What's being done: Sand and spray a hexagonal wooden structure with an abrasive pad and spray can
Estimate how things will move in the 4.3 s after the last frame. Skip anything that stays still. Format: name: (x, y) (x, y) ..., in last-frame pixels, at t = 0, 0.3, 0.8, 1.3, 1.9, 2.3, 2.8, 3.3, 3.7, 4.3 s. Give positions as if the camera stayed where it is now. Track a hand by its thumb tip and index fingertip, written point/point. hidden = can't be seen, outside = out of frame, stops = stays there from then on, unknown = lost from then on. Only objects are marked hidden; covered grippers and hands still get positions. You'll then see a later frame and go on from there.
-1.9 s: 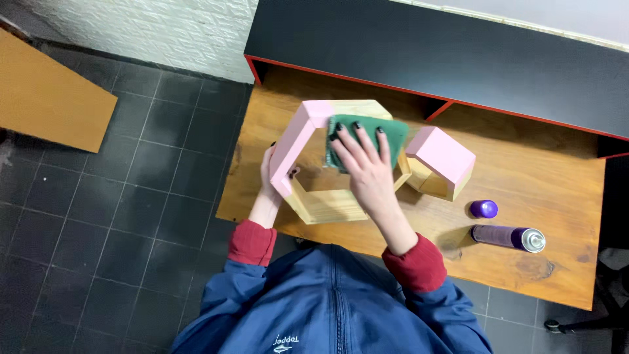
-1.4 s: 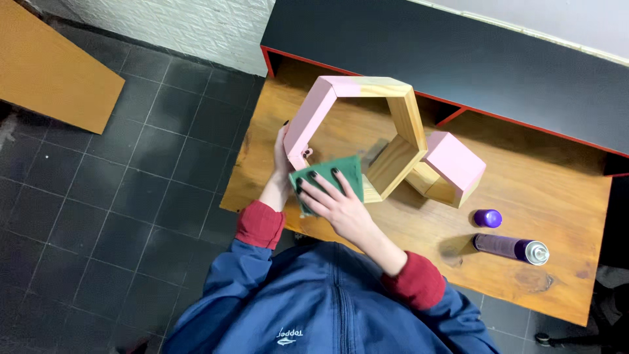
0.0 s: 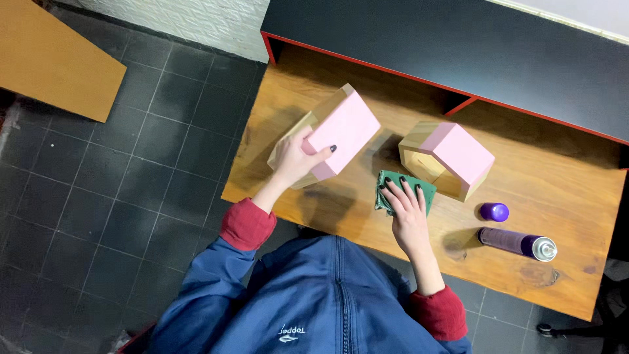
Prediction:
pink and wood hexagonal frame: (325, 138) (322, 136) (325, 140) (325, 147) (322, 152) stops
green abrasive pad: (405, 194) (404, 194) (406, 195) (402, 198) (391, 195) (379, 188) (363, 194) (350, 197) (381, 178) (370, 139)
left hand: (332, 152)/(313, 144) (338, 172)/(320, 162) (344, 187)/(331, 179) (338, 197)/(330, 192) (336, 203)/(328, 198) (316, 201)/(297, 172) (299, 179)/(280, 163) stops
right hand: (398, 212)/(383, 190) (397, 211)/(383, 191) (401, 212)/(385, 194) (398, 214)/(381, 194) (386, 210)/(370, 193) (377, 201)/(360, 184) (368, 213)/(344, 195) (350, 212)/(329, 198) (376, 195)/(364, 174) (362, 151)/(358, 130)

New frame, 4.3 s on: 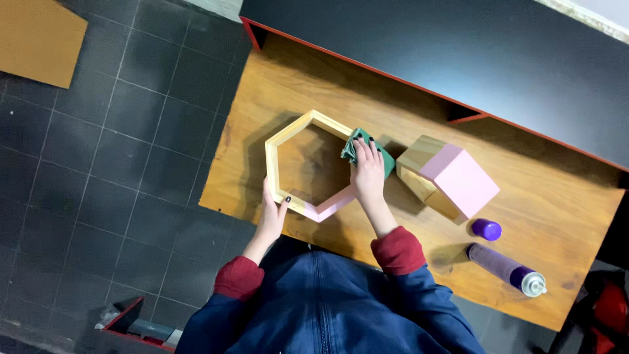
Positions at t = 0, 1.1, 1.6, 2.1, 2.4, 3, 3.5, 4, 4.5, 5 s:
green abrasive pad: (368, 153) (310, 135) (287, 152) (298, 201) (322, 214) (325, 224) (354, 221) (394, 226) (397, 228) (400, 235)
left hand: (287, 197)/(266, 177) (284, 197)/(265, 179) (284, 205)/(263, 178) (269, 216)/(265, 191) (268, 219)/(266, 196) (269, 219)/(268, 197) (286, 217)/(276, 195) (338, 223)/(335, 198) (337, 214)/(334, 203) (326, 198)/(314, 193)
right hand: (357, 165)/(354, 142) (307, 147)/(291, 137) (292, 168)/(267, 156) (304, 217)/(281, 210) (328, 231)/(305, 223) (325, 239)/(306, 225) (357, 235)/(335, 220) (384, 237)/(376, 216) (375, 244)/(385, 217) (365, 210)/(367, 196)

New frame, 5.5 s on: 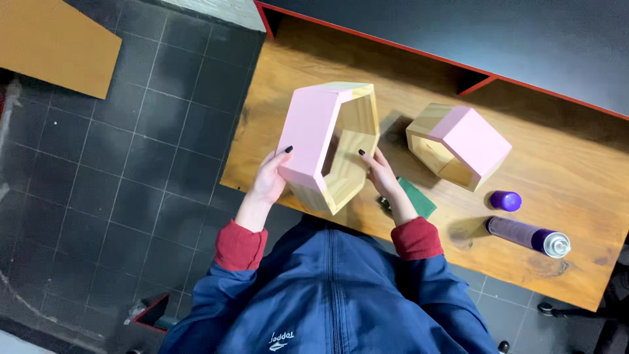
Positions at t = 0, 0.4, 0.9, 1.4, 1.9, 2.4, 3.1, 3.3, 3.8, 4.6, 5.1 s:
pink and wood hexagonal frame: (329, 146) (333, 149) stops
green abrasive pad: (411, 201) (411, 201) (411, 201) (411, 201) (411, 201) (411, 197) (391, 173) (375, 197) (394, 169) (397, 164) (379, 126)
left hand: (292, 149)/(291, 147) (278, 137)/(277, 128) (309, 167)/(287, 144) (311, 165)/(294, 144) (314, 165)/(293, 143) (313, 167)/(291, 143) stops
right hand: (360, 153)/(366, 140) (369, 163)/(373, 155) (372, 172)/(387, 157) (373, 172)/(389, 160) (387, 184)/(394, 173) (401, 210)/(404, 185) (384, 190)/(377, 164) (371, 215)/(358, 188) (388, 187)/(382, 158) (389, 182)/(386, 154) (370, 140)/(368, 117)

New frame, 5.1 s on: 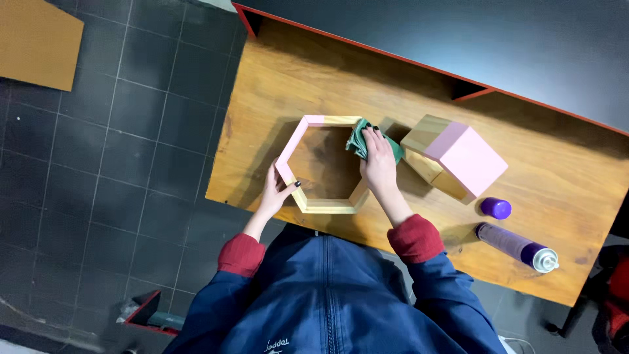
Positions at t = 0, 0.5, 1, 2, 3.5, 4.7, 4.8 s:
pink and wood hexagonal frame: (330, 163) (331, 164) (330, 165) (328, 165) (331, 162) (317, 153) (312, 155)
green abrasive pad: (374, 142) (318, 133) (339, 132) (318, 206) (399, 211) (391, 214) (391, 214)
left hand: (303, 185)/(280, 157) (303, 186)/(280, 159) (302, 186)/(280, 159) (283, 188)/(270, 170) (298, 188)/(270, 162) (272, 169)/(246, 145) (268, 178)/(241, 154)
right hand: (364, 155)/(362, 130) (311, 156)/(300, 126) (335, 152)/(325, 124) (325, 222)/(300, 213) (377, 222)/(387, 195) (368, 170)/(378, 154) (363, 171)/(372, 154)

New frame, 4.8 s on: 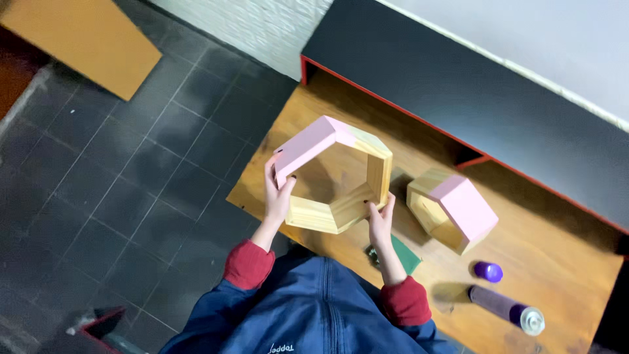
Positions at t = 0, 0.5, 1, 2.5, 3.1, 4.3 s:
pink and wood hexagonal frame: (333, 174) (281, 189) (145, 245) outside outside outside
left hand: (296, 177)/(280, 153) (238, 223)/(210, 205) (101, 300)/(52, 294) outside outside outside
right hand: (371, 204)/(381, 192) (332, 200)/(337, 184) (217, 218)/(221, 185) outside outside outside

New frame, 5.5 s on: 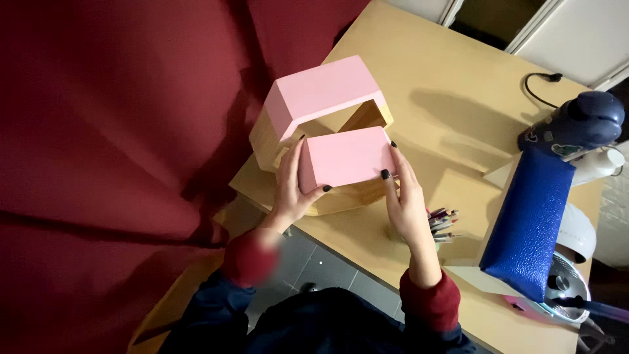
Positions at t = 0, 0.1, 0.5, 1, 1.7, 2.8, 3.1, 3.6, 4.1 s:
left hand: (330, 188)/(300, 139) (329, 187)/(300, 139) (328, 185)/(299, 141) (333, 180)/(299, 137) (320, 198)/(305, 176) outside outside outside outside
right hand: (384, 177)/(390, 149) (384, 174)/(389, 148) (384, 171)/(389, 149) (382, 170)/(393, 147) (388, 192)/(402, 166) outside outside outside outside

